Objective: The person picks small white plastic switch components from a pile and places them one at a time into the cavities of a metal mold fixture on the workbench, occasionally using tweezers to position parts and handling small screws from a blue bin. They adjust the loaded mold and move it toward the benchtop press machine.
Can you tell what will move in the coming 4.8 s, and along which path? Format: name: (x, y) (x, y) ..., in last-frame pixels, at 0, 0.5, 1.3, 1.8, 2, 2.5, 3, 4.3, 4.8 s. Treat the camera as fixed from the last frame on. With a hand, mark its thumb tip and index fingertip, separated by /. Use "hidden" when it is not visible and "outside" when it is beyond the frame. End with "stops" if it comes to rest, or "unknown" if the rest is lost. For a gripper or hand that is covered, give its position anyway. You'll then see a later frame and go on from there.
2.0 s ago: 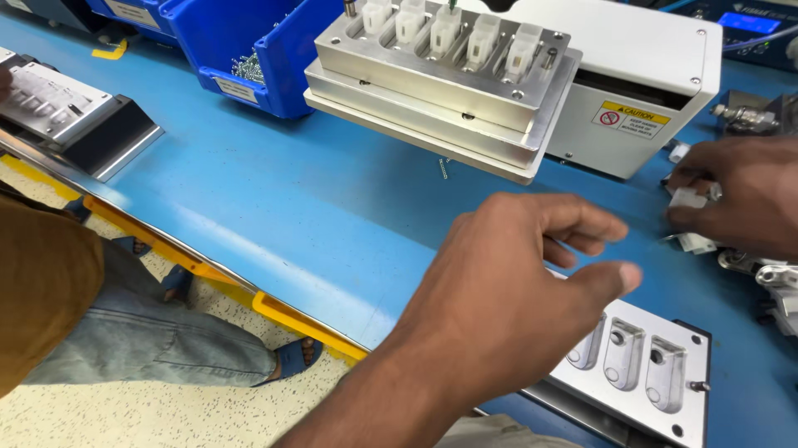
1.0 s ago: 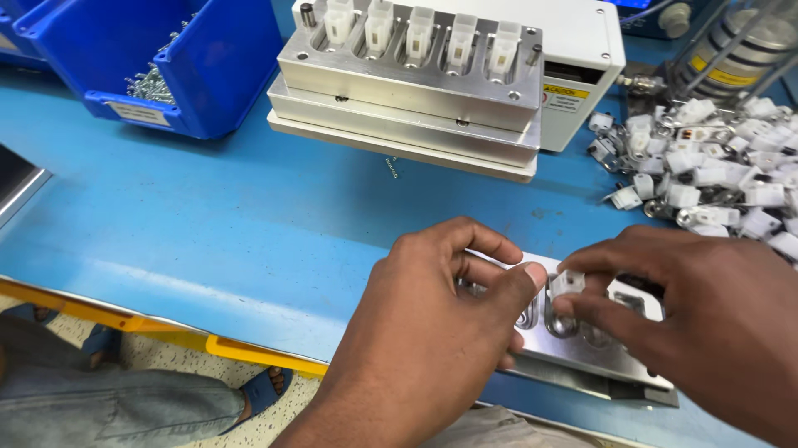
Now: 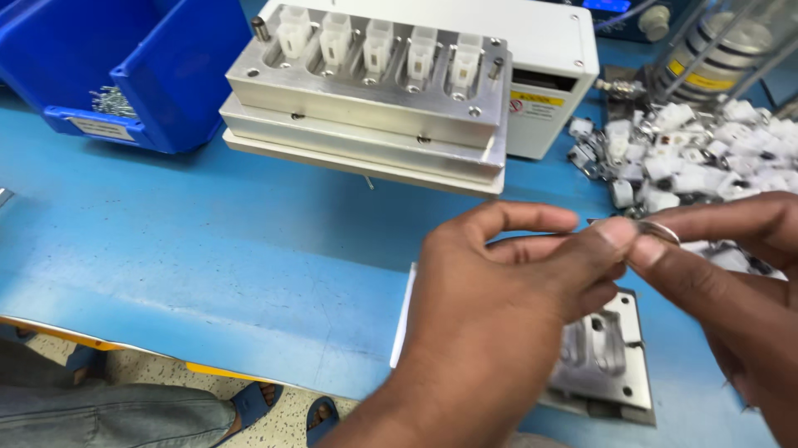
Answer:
metal five-cavity mold plate: (567, 342) (567, 342) (567, 342) (567, 342) (567, 342) (567, 342) (567, 342) (533, 318) (539, 327)
black tweezers: hidden (711, 165) (675, 273) (769, 308) (728, 254) (690, 256) (609, 242) (576, 281) (572, 83)
white plastic switch component: (651, 233) hidden hidden hidden hidden (564, 319) stops
white plastic switch component: hidden (691, 185) (657, 255) (618, 336) stops
left hand: (620, 236)/(587, 245) (585, 347)/(572, 323) (605, 367)/(586, 307) (611, 360)/(605, 311) (604, 362)/(599, 317) (591, 354)/(571, 302) (529, 336)/(503, 283) (372, 200)/(352, 198) (154, 57)/(117, 64)
right hand: (636, 270)/(642, 244) (672, 196)/(664, 165) (604, 310)/(631, 322) (739, 238)/(704, 233) (793, 187)/(752, 196) (712, 221)/(691, 213) (587, 214)/(588, 203) (582, 390)/(579, 283) (468, 207)/(499, 124)

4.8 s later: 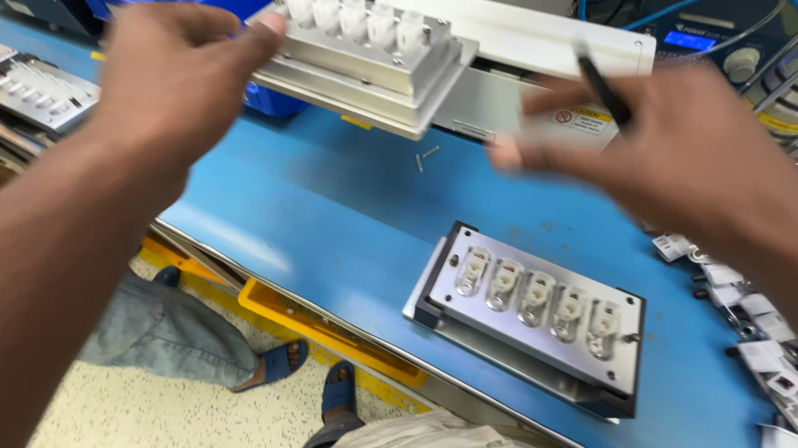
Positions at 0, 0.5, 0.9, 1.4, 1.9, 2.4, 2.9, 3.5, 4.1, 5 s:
metal five-cavity mold plate: (536, 302) (536, 302) (536, 302) (536, 302) (536, 302) (536, 302) (536, 302) (548, 323) outside outside
metal five-cavity mold plate with white parts: (349, 42) (344, 24) (349, 29) (351, 32) (352, 31) (372, 41) (366, 11) (197, 235) (536, 306) (541, 304)
black tweezers: (605, 93) (499, 4) (493, 21) (481, 21) (487, 17) (487, 12) (709, 203) (604, 322) (560, 191) outside
left hand: (278, 29)/(251, 35) (289, 15)/(277, 26) (296, 15)/(274, 23) (290, 24)/(262, 25) (291, 33)/(268, 34) (363, 109)/(397, 4) (348, 77)/(383, 12) (200, 263)/(284, 169) (518, 363)/(539, 300) outside
right hand: (491, 186)/(538, 127) (413, 89)/(448, 30) (399, 84)/(440, 25) (390, 90)/(430, 38) (400, 97)/(437, 37) (403, 103)/(446, 41) (567, 202)/(601, 191) (580, 410)/(595, 297) outside/(766, 378) (414, 85)/(456, 10)

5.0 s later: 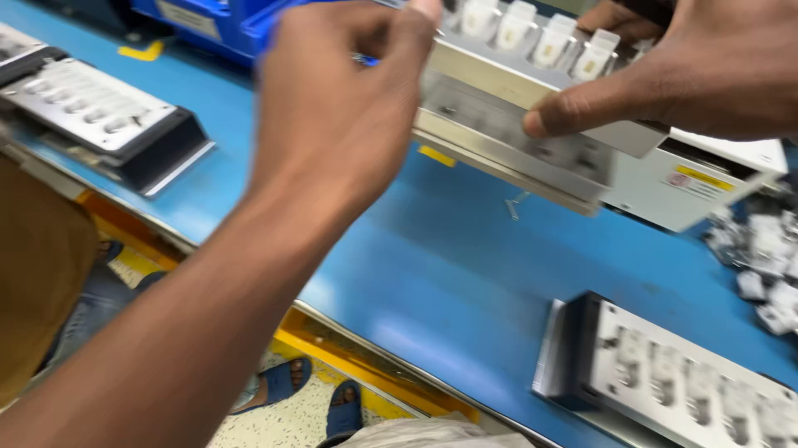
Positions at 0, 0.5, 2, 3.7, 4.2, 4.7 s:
metal five-cavity mold plate: (549, 68) (517, 72) (548, 103) (532, 107) stops
black tweezers: (648, 12) (644, 41) (735, 85) hidden (611, 318) (376, 261)
left hand: outside/(428, 53) (431, 38)/(421, 24) (451, 54)/(449, 67) (392, 380)/(378, 373) (446, 250)/(443, 236) (366, 108)/(381, 82)
right hand: (547, 146)/(591, 71) (545, 171)/(600, 73) (577, 190)/(618, 78) unknown

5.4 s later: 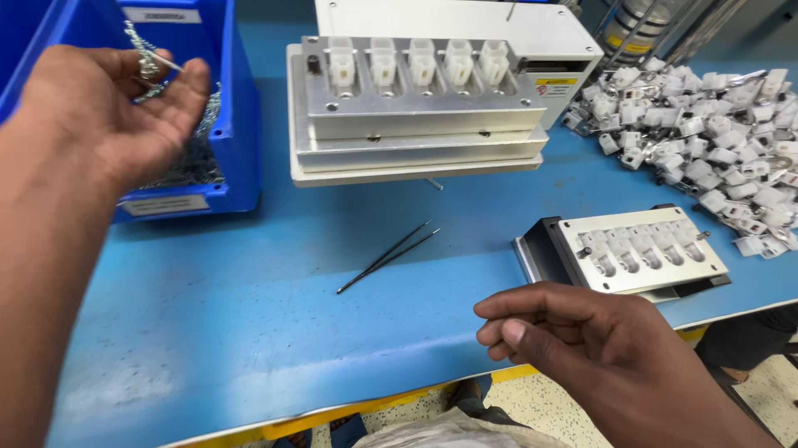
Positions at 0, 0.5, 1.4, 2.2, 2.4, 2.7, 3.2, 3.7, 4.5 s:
bunch of small metal springs: (150, 62) (157, 121) (457, 328) (608, 226) (596, 223) (613, 268) (642, 274) (642, 259) (650, 259)
left hand: (123, 58)/(148, 62) (148, 98)/(165, 103) (450, 295)/(493, 317) (621, 247)/(613, 222) (615, 243)/(608, 227) (592, 257)/(601, 260) (622, 261)/(631, 264) (636, 265)/(622, 260) (655, 262)/(669, 270)
right hand: (516, 335)/(497, 321) (383, 319)/(365, 305) (490, 264)/(478, 263) (643, 207)/(605, 225) (625, 229)/(600, 239) (627, 254)/(600, 238) (687, 208)/(692, 200) (671, 235)/(666, 225) (673, 250)/(650, 236)

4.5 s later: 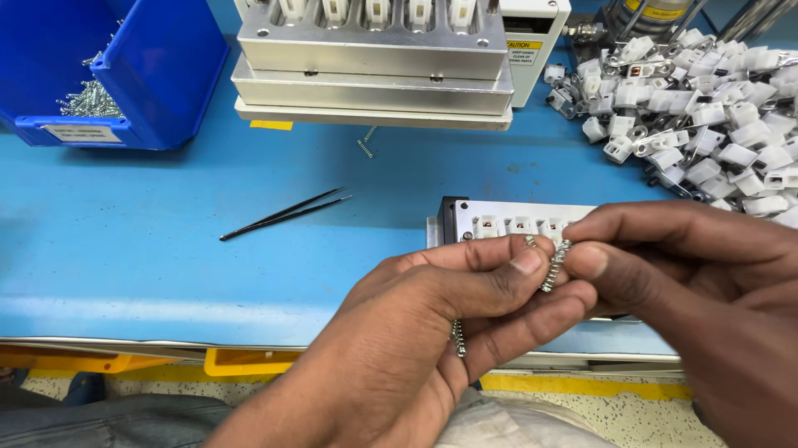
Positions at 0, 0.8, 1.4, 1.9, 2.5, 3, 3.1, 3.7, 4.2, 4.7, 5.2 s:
bunch of small metal springs: (549, 261) (507, 290) (480, 308) hidden hidden (459, 346) (447, 347) (471, 267) (473, 266) (482, 261) (483, 258)
left hand: (521, 259)/(550, 274) (538, 279)/(542, 294) (469, 275)/(501, 283) (474, 268)/(496, 277) (511, 274)/(532, 286) (484, 295)/(497, 284) (465, 295)/(482, 276) (443, 258)/(482, 263) (444, 241)/(474, 289) (457, 232)/(487, 292) (459, 228)/(492, 284)
right hand: (594, 257)/(579, 238) (573, 265)/(568, 247) (625, 233)/(635, 215) (617, 246)/(621, 218) (625, 228)/(618, 207) (604, 221)/(604, 215) (591, 228)/(599, 217) (598, 256)/(569, 230) (587, 245)/(591, 227) (586, 250)/(583, 228) (573, 237)/(575, 215)

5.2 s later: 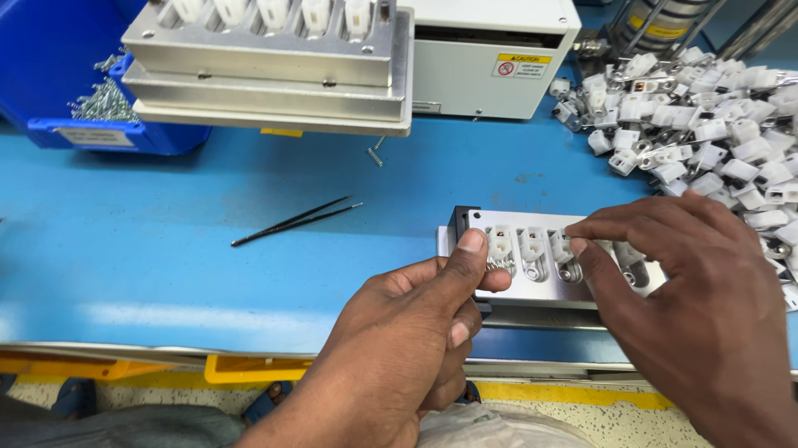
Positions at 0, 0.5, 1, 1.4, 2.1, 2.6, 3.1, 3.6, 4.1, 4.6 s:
bunch of small metal springs: (496, 266) (538, 275) (457, 316) (450, 306) (490, 328) (472, 355) (464, 340) (453, 321) (458, 344) hidden
left hand: (474, 237)/(504, 292) (517, 250)/(534, 320) (456, 340)/(452, 287) (456, 319)/(452, 275) (497, 347)/(472, 224) (468, 325)/(447, 256) (438, 325)/(430, 263) (462, 344)/(445, 219) (458, 356)/(423, 198) (377, 291)/(393, 248)
right hand: (583, 247)/(584, 225) (570, 279)/(563, 260) (565, 252)/(563, 229) (559, 250)/(560, 224) (526, 333)/(513, 319) (559, 237)/(550, 218) (537, 238)/(537, 218) (531, 249)/(521, 226) (467, 304)/(458, 308) outside/(433, 6)

